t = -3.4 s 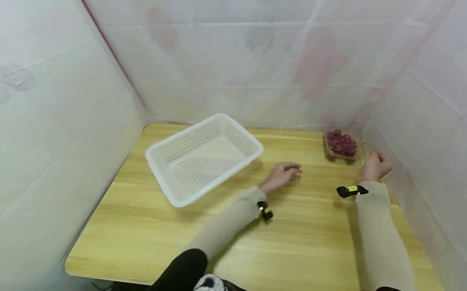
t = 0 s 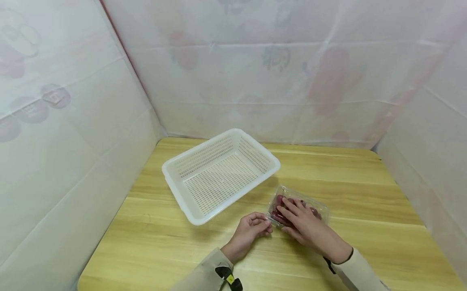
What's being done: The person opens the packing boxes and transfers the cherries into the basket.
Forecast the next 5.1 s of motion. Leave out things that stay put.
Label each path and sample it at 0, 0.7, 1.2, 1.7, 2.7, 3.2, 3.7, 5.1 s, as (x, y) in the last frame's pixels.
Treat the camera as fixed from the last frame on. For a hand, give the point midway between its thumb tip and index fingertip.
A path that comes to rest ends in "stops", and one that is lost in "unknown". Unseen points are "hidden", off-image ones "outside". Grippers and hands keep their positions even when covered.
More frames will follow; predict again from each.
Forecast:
left hand: (274, 224) (275, 223) (272, 221) (269, 222) (270, 220) (275, 232) (145, 180) (179, 192)
right hand: (285, 220) (282, 211) (275, 213) (279, 207) (336, 189) (339, 187) stops

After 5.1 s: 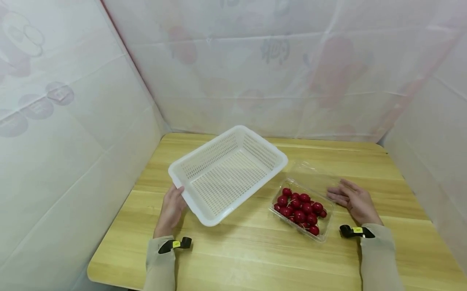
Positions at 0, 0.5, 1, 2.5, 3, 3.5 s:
right hand: (347, 185) (345, 185) (353, 181) (308, 211) (309, 211) unknown

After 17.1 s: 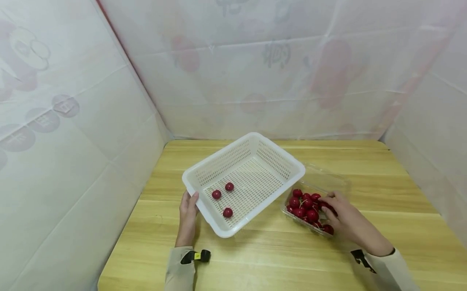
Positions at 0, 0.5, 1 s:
red cherry: (323, 204) (316, 175) hidden
right hand: (326, 206) (312, 178) unknown

